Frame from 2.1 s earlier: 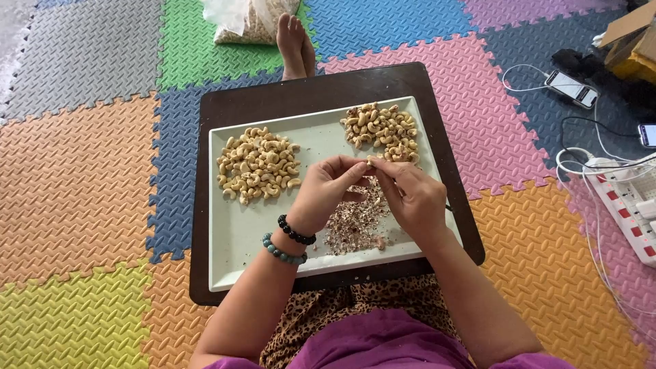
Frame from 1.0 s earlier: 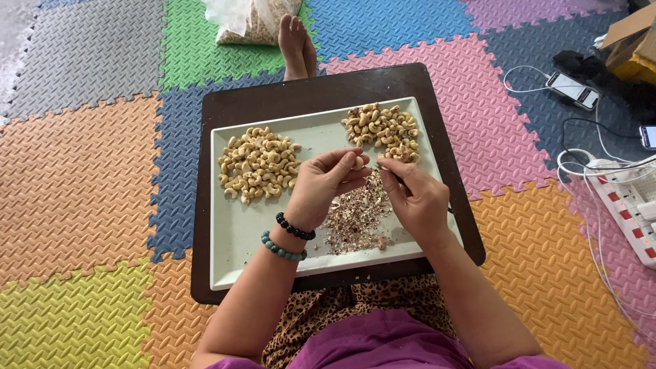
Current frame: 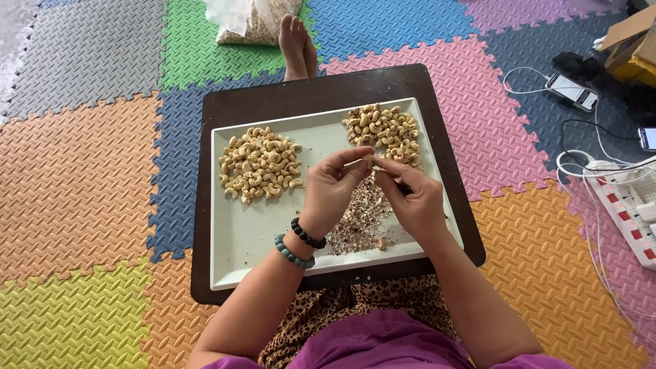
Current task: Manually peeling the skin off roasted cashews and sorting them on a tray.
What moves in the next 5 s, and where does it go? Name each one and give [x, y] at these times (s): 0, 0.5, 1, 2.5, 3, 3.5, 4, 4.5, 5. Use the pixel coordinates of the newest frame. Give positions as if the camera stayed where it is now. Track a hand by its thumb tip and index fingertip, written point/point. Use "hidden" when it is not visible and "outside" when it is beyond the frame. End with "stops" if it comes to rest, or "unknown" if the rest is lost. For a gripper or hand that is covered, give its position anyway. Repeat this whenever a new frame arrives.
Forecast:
left hand: [363, 163]/[366, 148] [360, 163]/[364, 151] [301, 149]/[305, 131] [371, 175]/[365, 169] [369, 176]/[364, 170] [372, 176]/[366, 172] [369, 171]/[370, 159] [367, 167]/[365, 149] [367, 177]/[360, 143]
right hand: [376, 171]/[373, 158] [380, 170]/[375, 165] [393, 169]/[389, 161] [377, 176]/[374, 165] stops

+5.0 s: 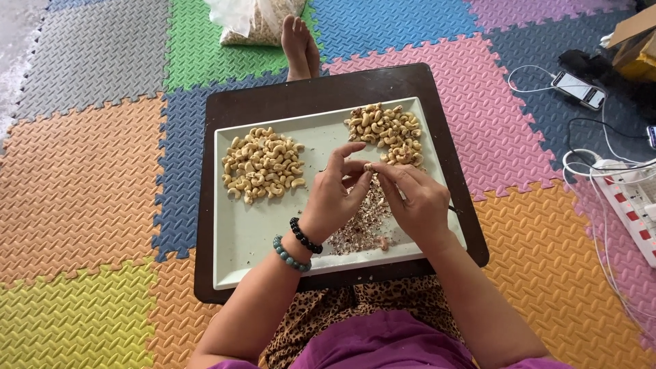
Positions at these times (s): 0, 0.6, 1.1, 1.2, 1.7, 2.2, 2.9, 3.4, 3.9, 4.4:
left hand: [368, 177]/[361, 143] [368, 173]/[366, 160] [370, 179]/[368, 167] [370, 179]/[368, 167] [370, 179]/[369, 167] [360, 168]/[357, 154] [362, 174]/[364, 162] stops

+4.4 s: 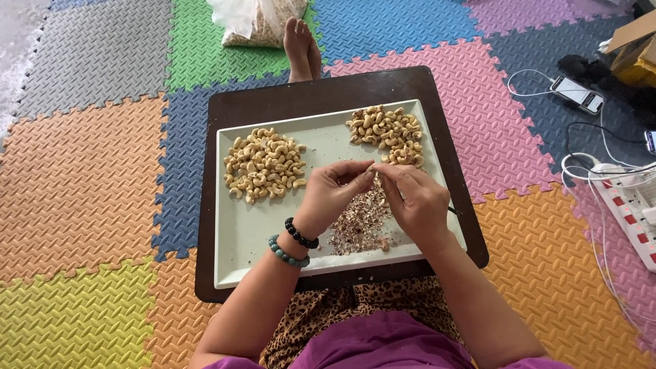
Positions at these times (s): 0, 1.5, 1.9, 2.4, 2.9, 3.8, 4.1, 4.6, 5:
left hand: [369, 175]/[368, 165] [366, 173]/[374, 153] [366, 178]/[373, 162] [364, 173]/[370, 154] [364, 173]/[365, 155] [370, 176]/[366, 161] [371, 174]/[366, 159] [367, 170]/[367, 153] [367, 170]/[366, 153]

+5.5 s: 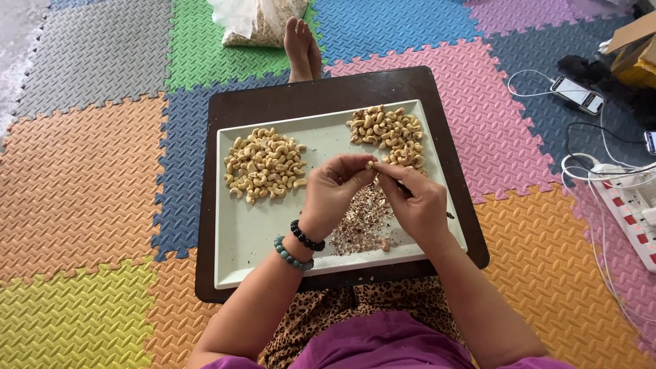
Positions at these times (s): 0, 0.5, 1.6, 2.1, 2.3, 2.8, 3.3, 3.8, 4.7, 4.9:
small black-handled peeling knife: [404, 190] [404, 188] [404, 190] [403, 189] [402, 191] [403, 189] [405, 186] [414, 186] [425, 186] [425, 185]
left hand: [369, 173]/[368, 157] [365, 172]/[365, 155] [365, 172]/[367, 158] [365, 171]/[365, 155] [369, 173]/[366, 158] [366, 169]/[365, 155] [362, 166]/[367, 156] [353, 160]/[368, 157] [310, 140]/[316, 133] [342, 141]/[356, 138]
right hand: [378, 174]/[376, 165] [382, 173]/[379, 162] [382, 177]/[376, 171] [380, 176]/[378, 166] [378, 175]/[373, 169] [380, 174]/[376, 167] [383, 171]/[380, 160] [393, 166]/[390, 158] [405, 163]/[402, 156] [406, 163]/[403, 155]

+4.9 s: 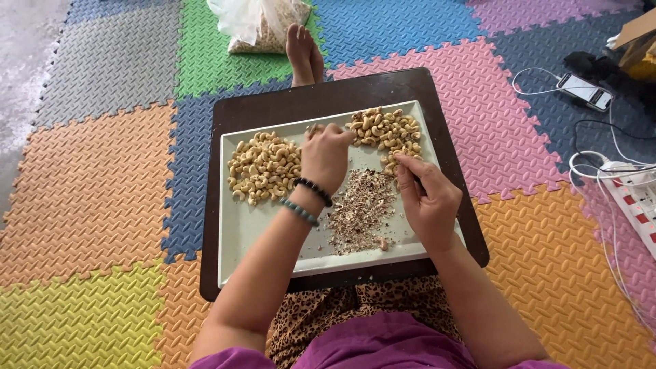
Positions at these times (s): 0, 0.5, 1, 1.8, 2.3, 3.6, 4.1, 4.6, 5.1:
small black-handled peeling knife: [419, 187] [418, 187] [402, 190] stops
cashew nut: hidden [370, 147] [370, 172] stops
left hand: [341, 144]/[355, 140] [366, 153]/[370, 145] [362, 175]/[368, 168] [358, 169]/[365, 173] [360, 170]/[365, 178] [355, 167]/[359, 173] [354, 167]/[360, 173] [362, 173]/[365, 166] [364, 176]/[363, 168]
right hand: [400, 165]/[397, 157] [400, 166]/[396, 154] [378, 178]/[376, 166] [376, 178]/[373, 169] [376, 178]/[372, 171] [373, 178]/[368, 171] [372, 178]/[368, 173] [377, 172]/[373, 168] [371, 177]/[367, 170]

